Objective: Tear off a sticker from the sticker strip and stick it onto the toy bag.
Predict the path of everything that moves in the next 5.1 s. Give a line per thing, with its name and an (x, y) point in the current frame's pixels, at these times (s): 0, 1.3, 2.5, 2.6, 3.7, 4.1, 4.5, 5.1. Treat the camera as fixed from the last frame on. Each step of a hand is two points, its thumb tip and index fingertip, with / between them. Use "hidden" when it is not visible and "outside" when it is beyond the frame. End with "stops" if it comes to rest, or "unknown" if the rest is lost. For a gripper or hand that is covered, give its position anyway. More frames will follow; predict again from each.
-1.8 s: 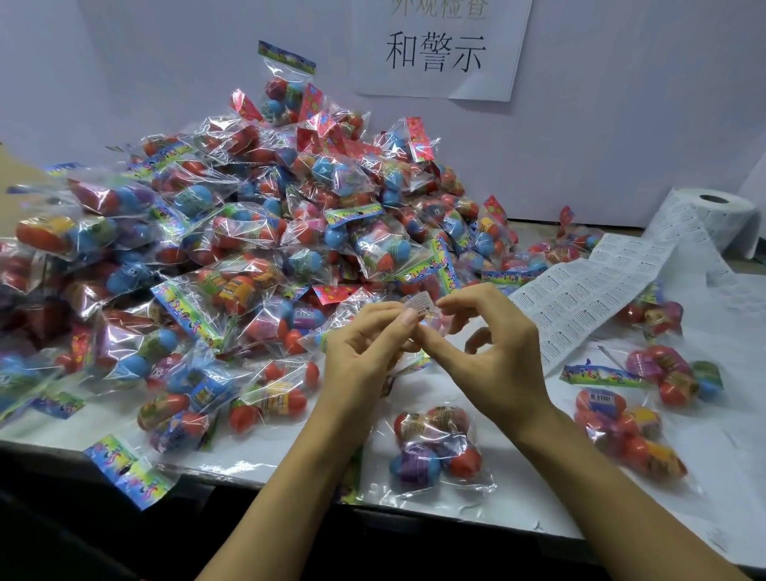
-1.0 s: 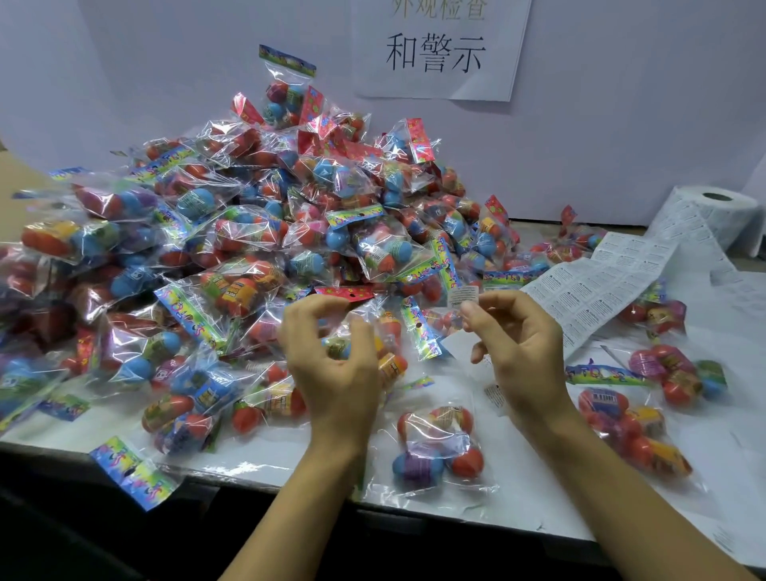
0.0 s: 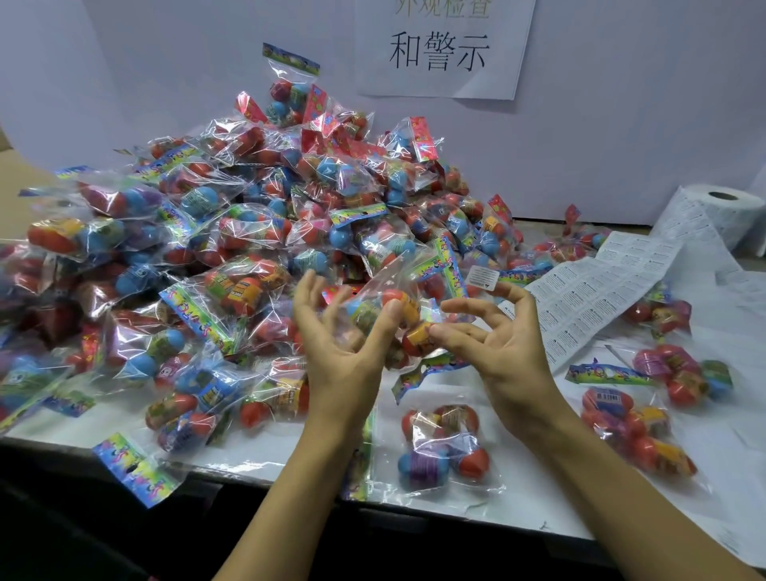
small white sticker: (482, 278) (507, 277) (431, 321) (433, 321) (425, 333) (421, 339) (419, 332) (415, 321)
clear bag of red and blue toy eggs: (393, 321) (405, 297) (403, 295) (402, 296) (374, 311) (373, 328) (366, 334) (371, 330)
left hand: (394, 303)/(325, 265) (392, 310)/(394, 293) (420, 319)/(390, 290) (423, 323)/(385, 289) (412, 318)/(382, 300) (420, 330)/(395, 302) (417, 339)/(396, 312) (411, 326)/(364, 294)
right hand: (433, 330)/(482, 282) (492, 293)/(501, 283) (441, 324)/(441, 331) (441, 324)/(441, 331) (431, 339)/(438, 340) (425, 348)/(430, 354) (418, 354)/(423, 361) (432, 338)/(428, 328)

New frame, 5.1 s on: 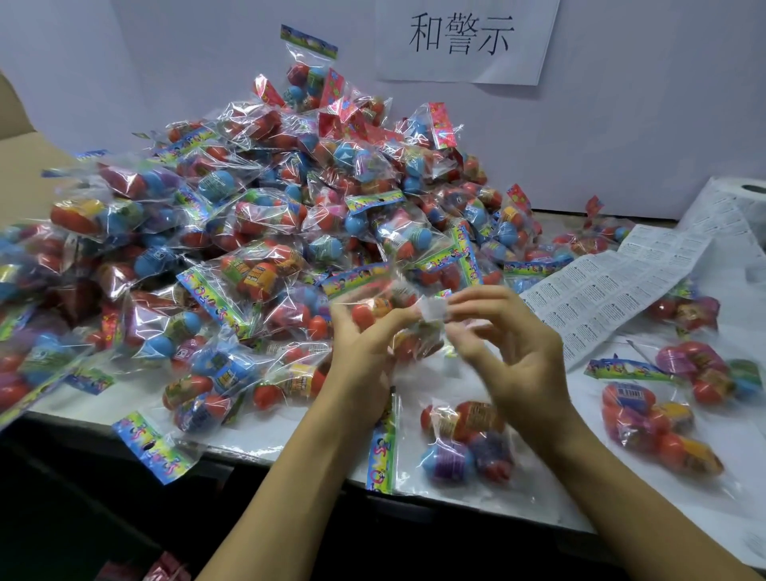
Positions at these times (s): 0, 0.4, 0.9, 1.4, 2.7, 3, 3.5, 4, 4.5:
small white sticker: (432, 309) (471, 266) (430, 285) (451, 314) (459, 311) (453, 319) (449, 322) (452, 320) (444, 319)
clear bag of red and blue toy eggs: (390, 315) (413, 311) (399, 301) (409, 304) (417, 298) (418, 300) (418, 301) (420, 299) (413, 298)
left hand: (428, 314)/(380, 282) (411, 296)/(388, 235) (429, 302)/(429, 304) (437, 325)/(434, 319) (423, 312)/(398, 262) (422, 311)/(403, 265) (423, 311)/(403, 266) (431, 311)/(407, 272) (436, 322)/(410, 275)
right hand: (450, 326)/(446, 316) (488, 310)/(473, 278) (452, 336)/(435, 294) (453, 326)/(442, 295) (462, 313)/(465, 299) (453, 316)/(459, 307) (443, 322)/(455, 312) (446, 321)/(460, 310) (460, 310)/(468, 308)

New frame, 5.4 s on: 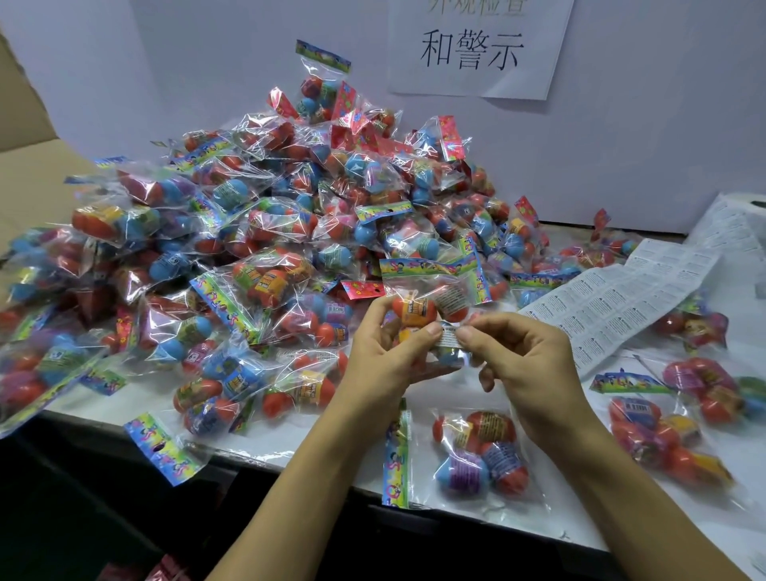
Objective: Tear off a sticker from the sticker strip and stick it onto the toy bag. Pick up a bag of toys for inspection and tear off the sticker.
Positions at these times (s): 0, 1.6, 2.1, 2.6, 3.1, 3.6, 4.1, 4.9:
small white sticker: (449, 337) (566, 394) hidden hidden hidden hidden hidden hidden
clear bag of red and blue toy eggs: (429, 316) (553, 360) hidden hidden hidden hidden hidden hidden
clear bag of red, blue and purple toy eggs: (474, 454) (474, 454) (474, 454) (474, 454) (491, 446) (456, 355) (450, 323) (455, 308)
right hand: (457, 334)/(459, 331) (552, 370)/(561, 341) unknown

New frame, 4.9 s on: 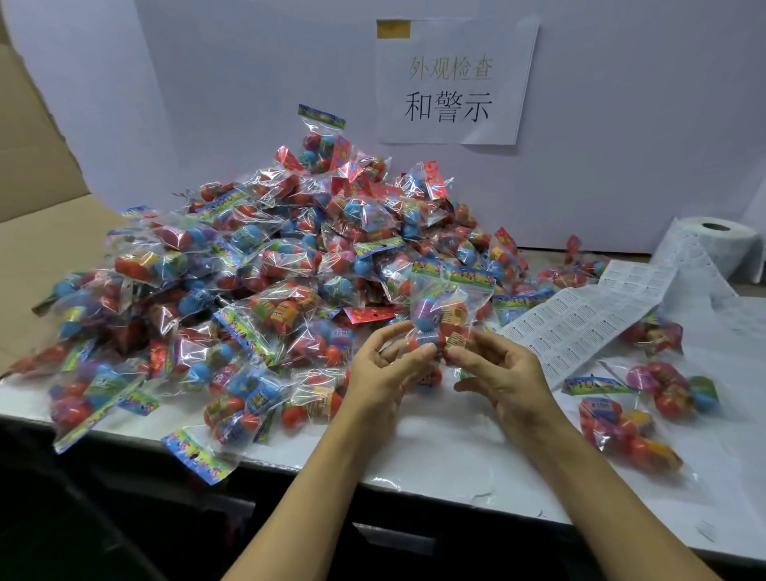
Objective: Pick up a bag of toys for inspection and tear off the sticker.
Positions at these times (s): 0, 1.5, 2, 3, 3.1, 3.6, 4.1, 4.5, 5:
clear bag of red, blue and purple toy eggs: (440, 326) (423, 358) (437, 337) (453, 335) (453, 332) (447, 335) (444, 337) (448, 323) (459, 365)
left hand: (432, 348)/(415, 326) (399, 323)/(400, 316) (414, 341)/(404, 318) (424, 345)/(412, 314) (429, 341)/(413, 314) (429, 347)/(420, 320) (425, 343)/(426, 327) (440, 353)/(433, 328) (399, 325)/(399, 331)
right hand: (453, 351)/(452, 331) (464, 343)/(458, 323) (462, 352)/(465, 340) (462, 346)/(465, 326) (468, 344)/(461, 326) (467, 346)/(455, 331) (460, 348)/(459, 328) (477, 327)/(471, 317) (465, 341)/(451, 342)

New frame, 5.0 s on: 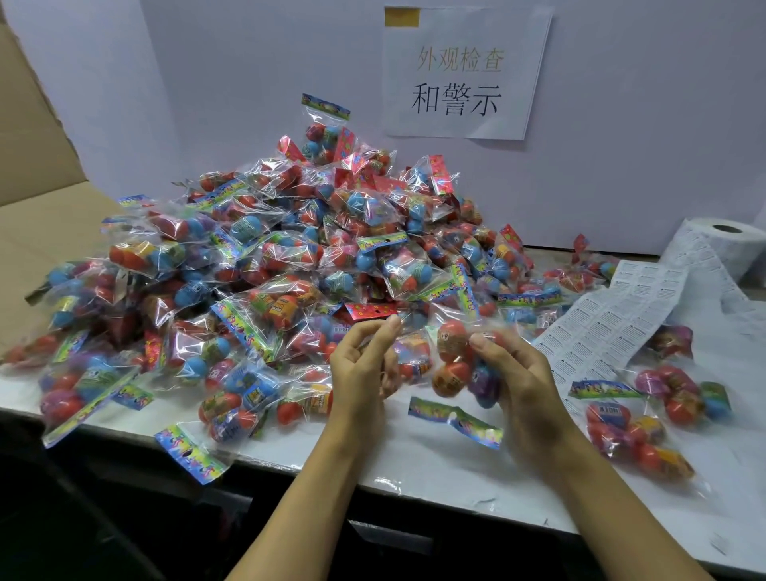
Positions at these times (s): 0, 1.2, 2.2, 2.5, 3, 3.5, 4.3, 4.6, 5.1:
clear bag of red, blue and purple toy eggs: (464, 365) (440, 367) (444, 369) (457, 378) (457, 375) (452, 378) (420, 375) (428, 397) (428, 397)
long white sticker strip: (612, 319) (612, 319) (612, 319) (612, 319) (612, 319) (612, 319) (611, 320) (591, 321) (570, 312)
left hand: (403, 323)/(403, 329) (410, 326)/(425, 330) (410, 324)/(428, 345) (437, 337)/(446, 344) (408, 322)/(441, 336) (432, 340)/(449, 340) (382, 330)/(351, 285) (446, 361)/(445, 366) (501, 402)/(477, 363)
right hand: (471, 341)/(456, 342) (482, 331)/(452, 328) (482, 334)/(466, 374) (464, 340)/(472, 373) (474, 332)/(453, 351) (465, 349)/(471, 356) (498, 365)/(516, 338) (499, 378)/(504, 347) (512, 325)/(475, 319)

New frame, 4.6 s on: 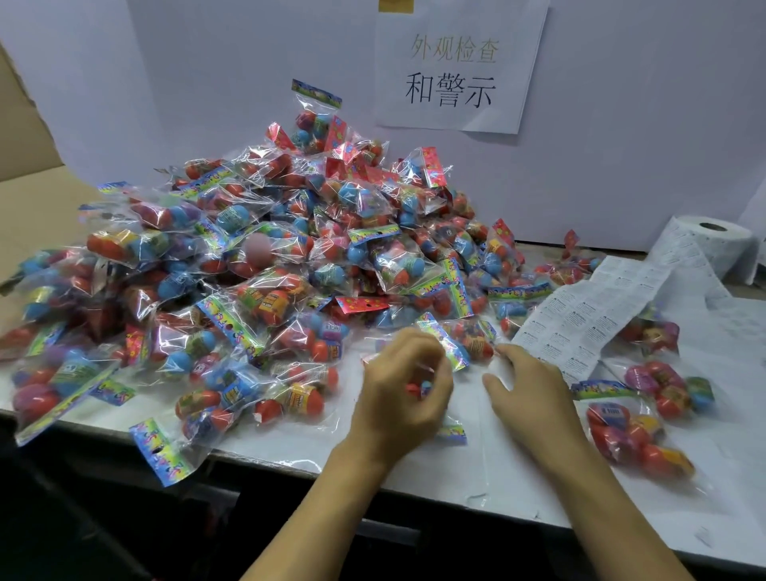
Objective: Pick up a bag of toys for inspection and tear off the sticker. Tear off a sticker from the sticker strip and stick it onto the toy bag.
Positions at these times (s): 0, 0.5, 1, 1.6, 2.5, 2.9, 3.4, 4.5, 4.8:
long white sticker strip: (584, 316) (568, 308) (546, 311) (547, 310) (548, 319) (549, 320) (548, 319) (597, 317) (597, 317)
small white sticker: hidden hidden hidden hidden hidden (457, 367) (492, 344) (454, 355) (468, 340)
left hand: (438, 356)/(437, 361) (493, 397)/(469, 358) (444, 366)/(450, 360) (442, 372)/(444, 360) (436, 369)/(451, 364) (430, 370)/(444, 372) (437, 364)/(426, 339) (426, 346)/(432, 333) (395, 356)/(429, 351)
right hand: (490, 373)/(495, 342) (506, 320)/(468, 314) (461, 363)/(456, 323) (451, 369)/(448, 359) (455, 369)/(450, 362) (457, 371)/(452, 363) (499, 342)/(495, 341) (459, 362)/(465, 366) (473, 353)/(477, 349)

